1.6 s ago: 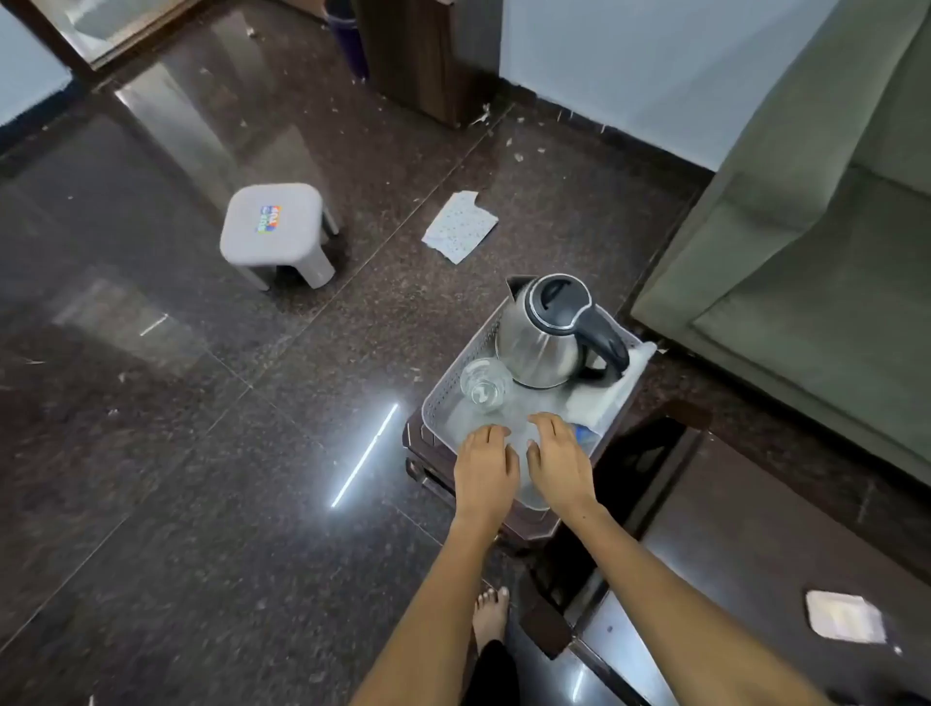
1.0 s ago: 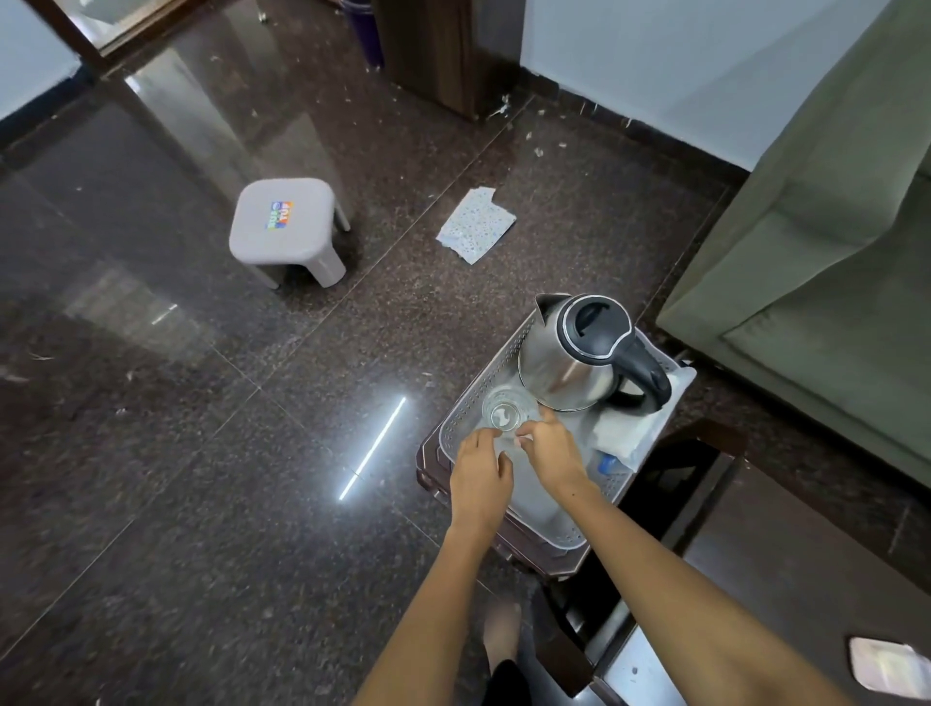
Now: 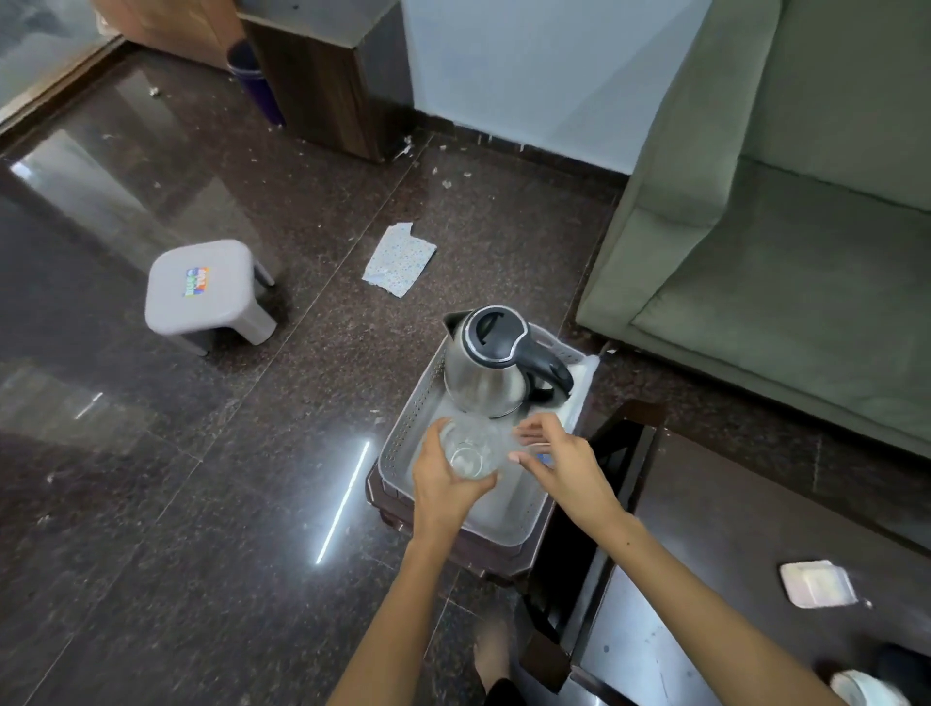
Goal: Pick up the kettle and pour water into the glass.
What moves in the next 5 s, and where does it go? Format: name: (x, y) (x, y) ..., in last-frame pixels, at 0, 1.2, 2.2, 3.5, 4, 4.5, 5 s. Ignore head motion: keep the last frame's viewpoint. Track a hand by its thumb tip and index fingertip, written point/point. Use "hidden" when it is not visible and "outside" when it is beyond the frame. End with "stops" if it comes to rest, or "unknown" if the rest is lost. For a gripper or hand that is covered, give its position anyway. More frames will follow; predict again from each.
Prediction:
clear drinking glass: (470, 450) (448, 451) (735, 675) (706, 686) stops
steel kettle with black handle: (492, 362) (484, 378) outside outside outside outside outside
left hand: (505, 475)/(459, 424) (483, 484)/(434, 428) outside/(709, 629) outside/(690, 643) outside/(683, 649) stops
right hand: (511, 454)/(520, 432) (517, 392)/(542, 403) outside outside outside outside outside

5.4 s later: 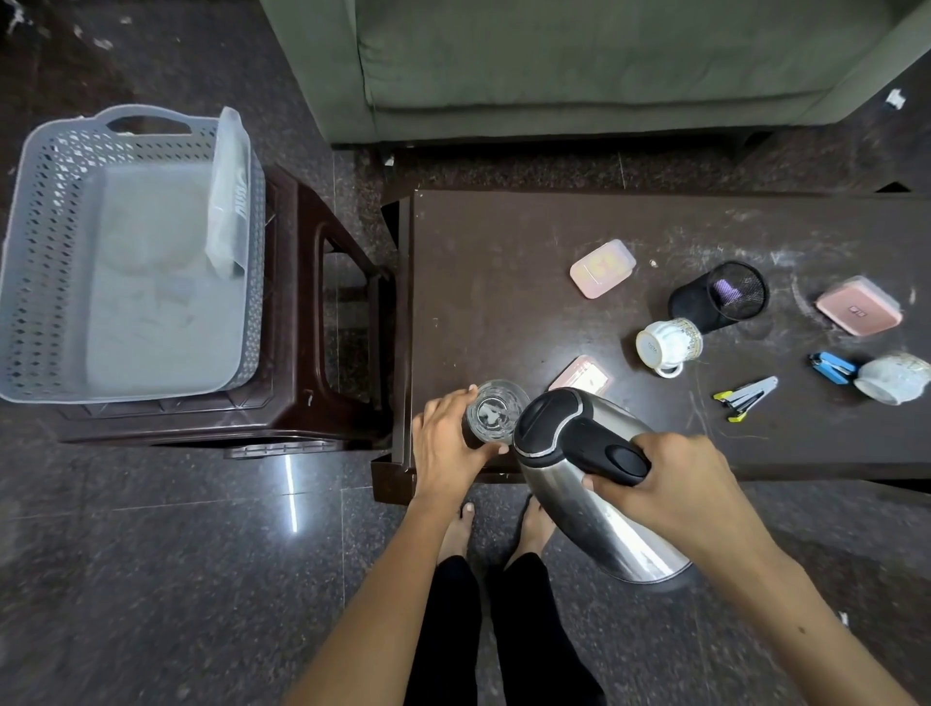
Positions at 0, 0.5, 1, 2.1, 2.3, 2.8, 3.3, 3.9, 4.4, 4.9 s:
steel kettle with black handle: (599, 480) (604, 491) (608, 493) (618, 508) (618, 508) (618, 507) (612, 506) (609, 500) (661, 583) (254, 384)
left hand: (504, 444)/(476, 389) (505, 445)/(475, 388) (506, 444)/(474, 387) (507, 444)/(473, 386) (507, 444)/(473, 386) (506, 445)/(474, 386) (505, 444)/(473, 386) (493, 450)/(483, 397) (483, 535)/(528, 469) outside/(5, 267)
right hand: (585, 478)/(647, 486) (584, 472)/(639, 478) (582, 473)/(639, 476) (584, 478)/(641, 477) (584, 478)/(640, 479) (583, 475)/(643, 478) (584, 481)/(643, 485) (635, 541)/(729, 574) outside (192, 485)/(389, 406)

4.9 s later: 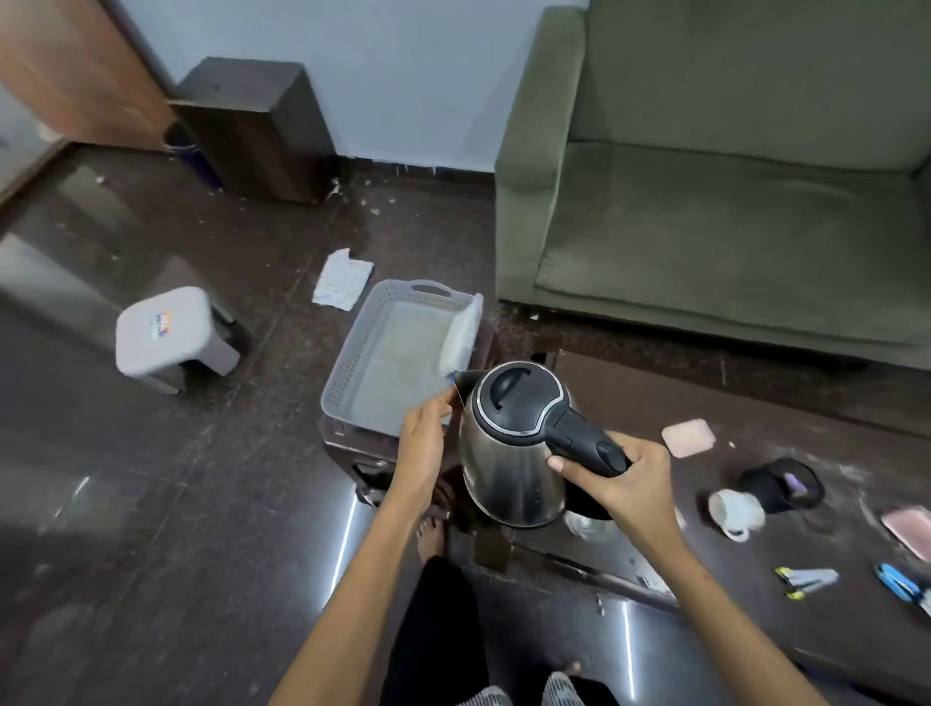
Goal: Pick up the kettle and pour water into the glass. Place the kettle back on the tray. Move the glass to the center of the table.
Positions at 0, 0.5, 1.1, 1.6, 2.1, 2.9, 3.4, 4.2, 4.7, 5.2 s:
clear drinking glass: (589, 525) (589, 525) (589, 525) (589, 525) (589, 525) (589, 525) (577, 521) (800, 557) (880, 539) (838, 515)
steel kettle with black handle: (519, 441) (399, 319) (395, 294) (400, 309) stops
left hand: (439, 400)/(468, 380) (345, 281)/(362, 295) (344, 277)/(363, 255) (349, 295)/(364, 268) (379, 296)/(389, 288) (586, 504)/(592, 501) (576, 516)/(585, 512) (780, 546)/(794, 547) (868, 528)/(863, 510) (848, 507)/(847, 496)
right hand: (546, 459)/(580, 463) (402, 316)/(424, 320) (408, 293)/(427, 291) (416, 312)/(437, 307) (475, 321)/(482, 307) (605, 551)/(618, 519) (592, 542)/(584, 490) (801, 574)/(835, 536) (884, 561)/(907, 525) (845, 539)/(854, 494)

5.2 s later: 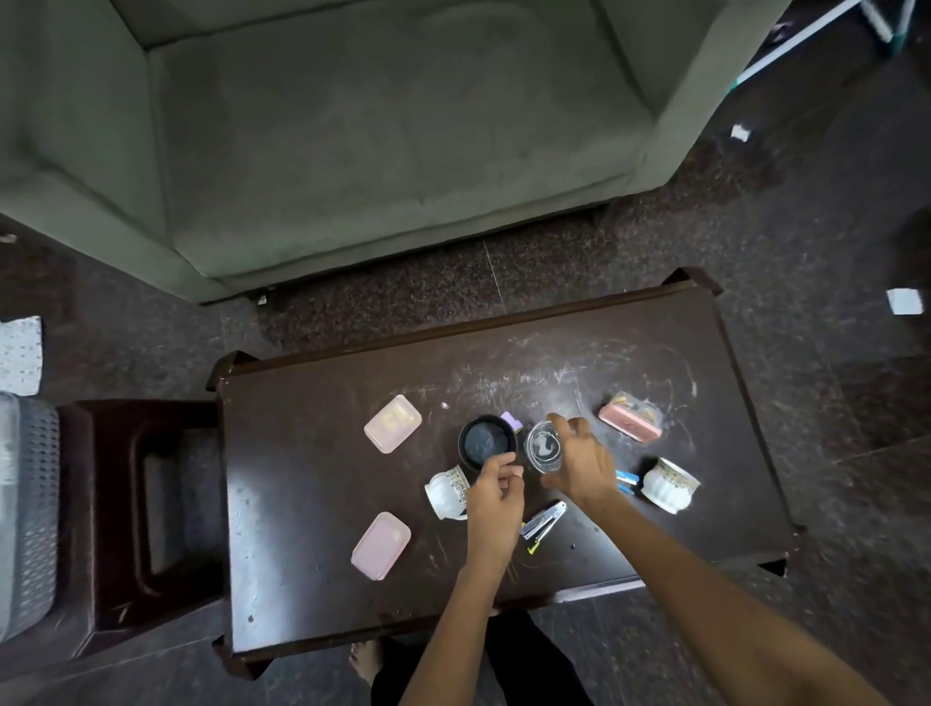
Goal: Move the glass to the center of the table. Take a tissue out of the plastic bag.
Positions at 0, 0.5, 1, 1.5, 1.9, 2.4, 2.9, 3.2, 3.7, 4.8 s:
plastic bag with blue zipper: (6, 444) (6, 444) (6, 444) (6, 444) (6, 444) (6, 444) outside outside (203, 534) (193, 552)
left hand: (513, 474)/(516, 455) (506, 470)/(512, 456) (504, 476)/(509, 464) (501, 485)/(509, 472) (335, 523)/(344, 509) outside outside outside (131, 625)/(122, 614) (92, 697)/(47, 630)
right hand: (545, 484)/(550, 421) (544, 480)/(550, 417) (552, 478)/(545, 412) (558, 476)/(546, 420) (385, 510)/(384, 482) (5, 528)/(15, 499) outside outside (217, 573)/(198, 560) (199, 610)/(184, 595)

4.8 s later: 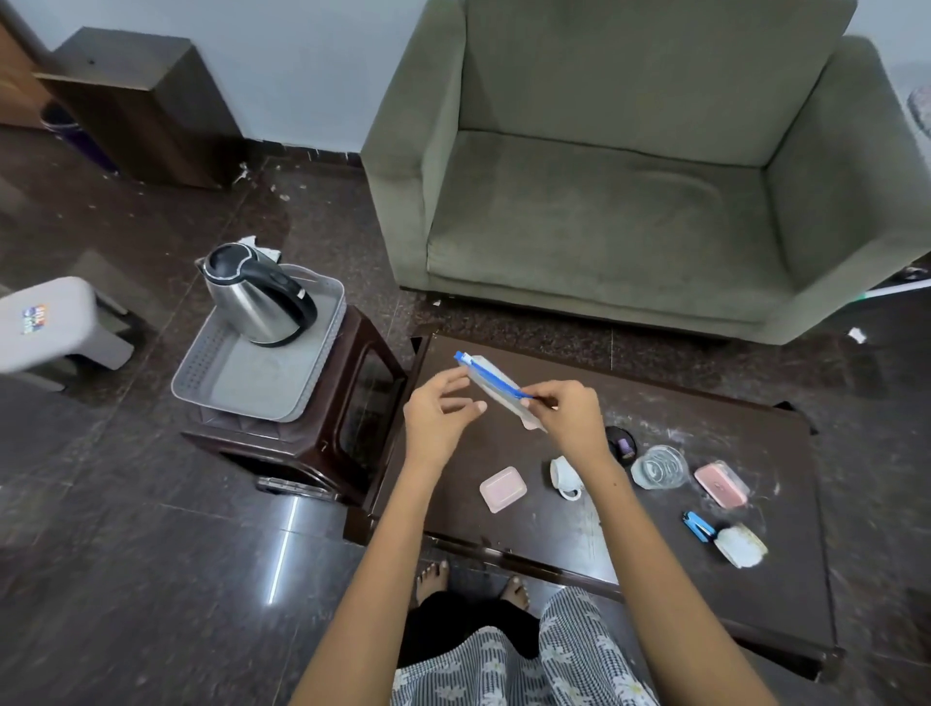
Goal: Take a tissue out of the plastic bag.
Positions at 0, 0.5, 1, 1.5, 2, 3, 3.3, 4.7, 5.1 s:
plastic bag with blue zipper: (498, 389) (512, 426) (508, 440) (501, 391) (518, 393) (487, 404) (475, 415) (459, 385) (460, 395)
left hand: (487, 409)/(473, 374) (474, 393)/(472, 386) (483, 396)/(485, 396) (439, 378)/(440, 373) (495, 407)/(494, 404) (477, 392)/(481, 394) (473, 399)/(479, 401) (453, 414)/(431, 366) (433, 423)/(423, 372)
right hand: (527, 402)/(518, 394) (535, 407)/(530, 402) (489, 400)/(488, 394) (559, 385)/(579, 377) (514, 391)/(517, 390) (486, 398)/(481, 395) (487, 404)/(479, 402) (488, 426)/(494, 451) (475, 426)/(485, 450)

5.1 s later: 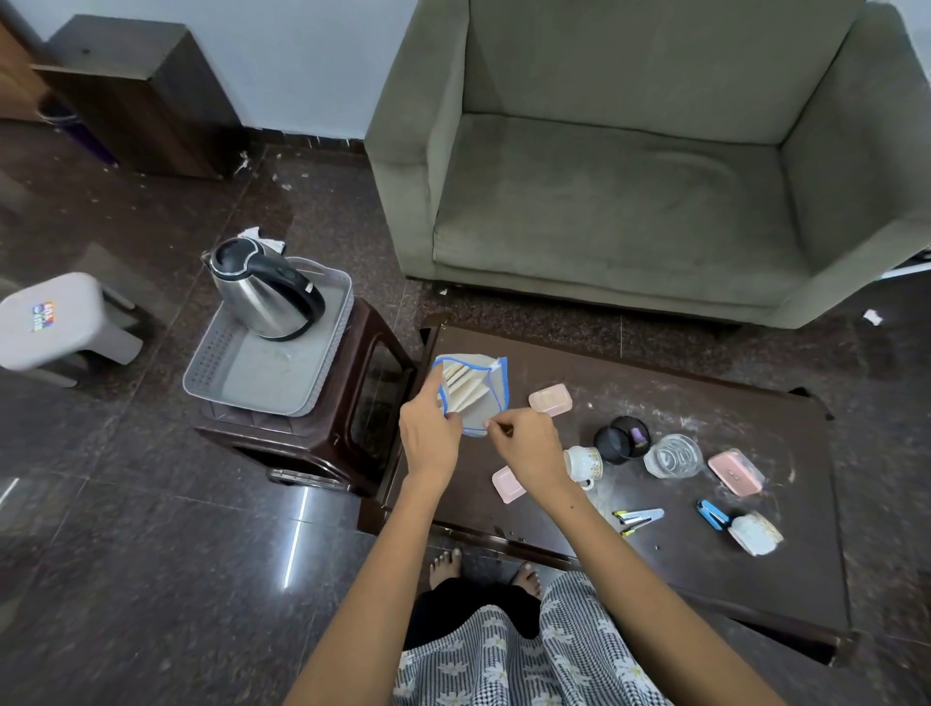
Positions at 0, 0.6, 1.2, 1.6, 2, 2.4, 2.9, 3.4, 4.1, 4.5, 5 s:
plastic bag with blue zipper: (474, 390) (501, 399) (500, 401) (505, 406) (506, 417) (499, 431) (489, 437) (484, 450) (462, 423) (485, 419) (493, 431)
white tissue: hidden hidden hidden hidden hidden hidden hidden (485, 421) (552, 354) (500, 352) (468, 376)
left hand: (448, 419)/(437, 367) (460, 406)/(486, 368) (451, 412)/(477, 367) (450, 413)/(472, 384) (458, 421)/(486, 389) (456, 427)/(482, 396) (446, 436)/(477, 407) (450, 423)/(469, 423) (441, 405)/(446, 416) (483, 412)/(491, 412) (438, 395)/(435, 381)
right hand: (490, 421)/(502, 446) (488, 422)/(476, 403) (482, 414)/(482, 420) (479, 408)/(477, 403) (485, 428)/(497, 444) (486, 438)/(486, 432) (488, 441)/(480, 439) (520, 414)/(501, 423) (565, 375)/(554, 374) (485, 378)/(507, 402) (502, 397)/(498, 414)

